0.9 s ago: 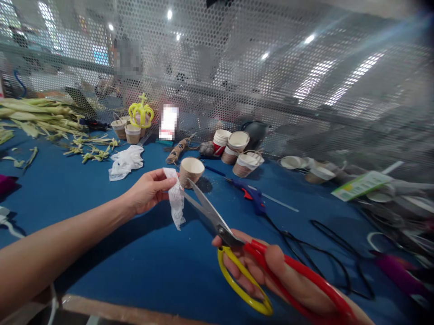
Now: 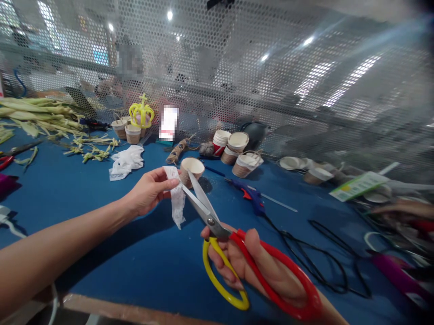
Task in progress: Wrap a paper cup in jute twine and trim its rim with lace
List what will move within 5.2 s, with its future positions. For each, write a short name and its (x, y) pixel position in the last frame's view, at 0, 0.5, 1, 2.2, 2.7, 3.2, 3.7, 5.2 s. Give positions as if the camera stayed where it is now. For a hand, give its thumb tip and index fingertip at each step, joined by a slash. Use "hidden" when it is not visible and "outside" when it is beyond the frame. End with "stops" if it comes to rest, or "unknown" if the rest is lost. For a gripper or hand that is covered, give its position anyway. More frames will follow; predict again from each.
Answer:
red and yellow scissors: (216, 227) (212, 227) (206, 223) (203, 224) (202, 222) (200, 225) (202, 225) (205, 223)
right hand: (246, 223)/(208, 237) (236, 221)/(202, 235) (227, 219)/(198, 233) (223, 216)/(189, 234) (219, 214)/(189, 232) (220, 219)/(188, 232) (223, 215)/(192, 235) (225, 214)/(194, 235)

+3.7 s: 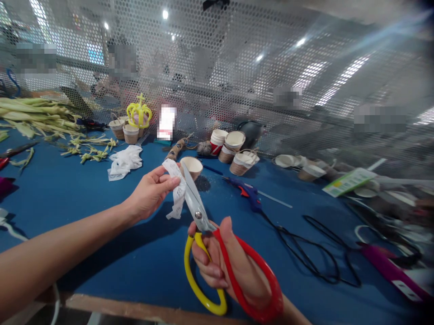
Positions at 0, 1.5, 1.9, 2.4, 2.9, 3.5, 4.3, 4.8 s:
red and yellow scissors: (201, 221) (204, 220) (203, 221) (206, 220) (209, 223) (211, 221) stops
left hand: (182, 178)/(182, 167) (183, 177)/(184, 164) (185, 179)/(185, 167) (186, 179)/(182, 179) (182, 176)/(181, 181) (185, 180)/(185, 182) (187, 187)/(186, 187) (189, 190)/(189, 187)
right hand: (221, 211)/(192, 231) (224, 210)/(194, 231) (223, 215)/(195, 232) (230, 219)/(199, 233) (242, 226)/(202, 234) (239, 227)/(204, 232) (244, 218)/(207, 235) (244, 218)/(206, 235)

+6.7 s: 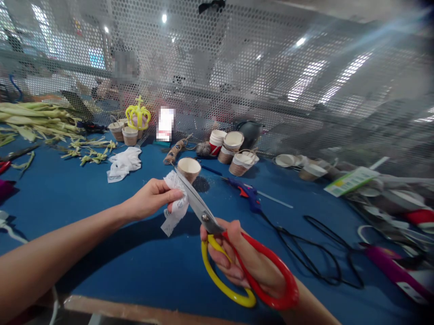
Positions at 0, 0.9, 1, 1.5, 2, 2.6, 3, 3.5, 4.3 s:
red and yellow scissors: (210, 222) (203, 217) (204, 217) (232, 226) (228, 226) (235, 229) stops
white lace strip: (179, 201) (179, 205) (179, 205) (169, 192) (127, 162) (163, 165) (194, 225) (200, 243) (203, 240)
white lace offcut: hidden hidden hidden hidden (140, 177) (140, 177) (140, 177) (154, 175) (146, 188)
left hand: (184, 194)/(171, 210) (186, 200)/(171, 216) (186, 201)/(172, 217) (172, 169)/(167, 174) (124, 144)/(116, 140) (164, 164)/(164, 161) (176, 190)/(176, 187) (151, 176)/(151, 180) (144, 163)/(138, 164)
right hand: (229, 218)/(202, 236) (222, 210)/(197, 232) (219, 210)/(198, 230) (236, 239)/(233, 231) (239, 243)/(230, 227) (213, 221)/(211, 205) (189, 231)/(195, 242) (189, 233)/(199, 243) (193, 229)/(195, 232)

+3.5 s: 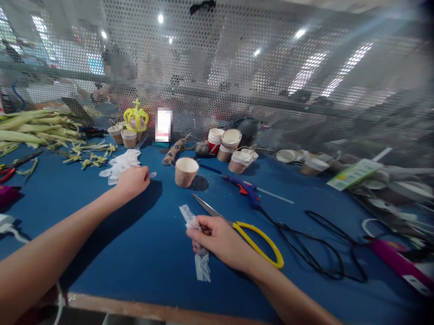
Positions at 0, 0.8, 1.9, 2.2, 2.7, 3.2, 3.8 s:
white lace strip: (197, 240) (200, 236) (198, 239) (197, 237) (169, 223) stops
white lace offcut: (151, 175) (143, 188) (131, 165) (122, 179) hidden hidden hidden
blue hot glue gun: (248, 190) (248, 190) (248, 190) (248, 190) (248, 190) (247, 187) (253, 169)
left hand: (149, 177)/(149, 181) (141, 165)/(135, 165) (138, 173)/(137, 170) (189, 206)/(190, 215) (161, 207)/(153, 203) (192, 183)/(184, 163) (166, 169)/(176, 170)
right hand: (186, 230)/(196, 239) (188, 226)/(192, 230) (186, 232)/(184, 226) (184, 235)/(178, 227) (199, 220)/(198, 211) (245, 191)/(246, 189) (240, 174)/(242, 186)

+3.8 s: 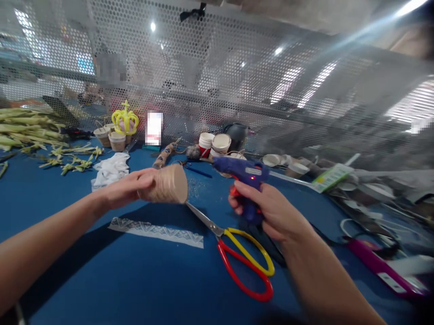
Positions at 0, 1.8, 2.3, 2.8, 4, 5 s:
twine-wrapped paper cup: (167, 184) (165, 193) stops
blue hot glue gun: (244, 175) (222, 204) (222, 202) (222, 202) (222, 202) (227, 202)
left hand: (154, 176)/(165, 175) (166, 183)/(162, 189) (165, 183)/(163, 190) (165, 183)/(161, 190) (165, 182)/(164, 190) (164, 187)/(159, 187)
right hand: (232, 181)/(233, 193) (213, 218)/(208, 213) (208, 213)/(207, 216) (207, 212)/(218, 227) (207, 212)/(222, 233) (208, 210)/(224, 231)

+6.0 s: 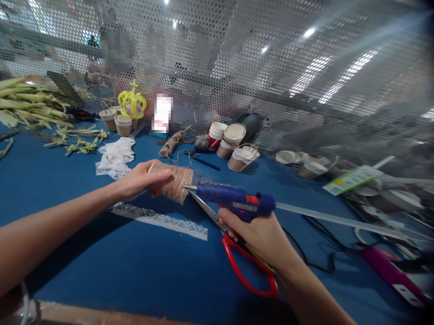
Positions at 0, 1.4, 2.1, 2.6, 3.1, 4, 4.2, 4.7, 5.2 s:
left hand: (172, 172)/(167, 176) (171, 167)/(184, 178) (174, 174)/(172, 180) (172, 166)/(174, 176) (173, 165)/(173, 175) (170, 164)/(171, 172) (170, 163)/(170, 173) (171, 163)/(171, 173) (174, 165)/(175, 177)
right hand: (216, 207)/(227, 228) (226, 202)/(219, 221) (220, 198)/(221, 215) (213, 210)/(224, 226) (215, 209)/(220, 217) (215, 209)/(213, 212) (215, 208)/(214, 207) (215, 207)/(215, 210) (217, 205)/(228, 223)

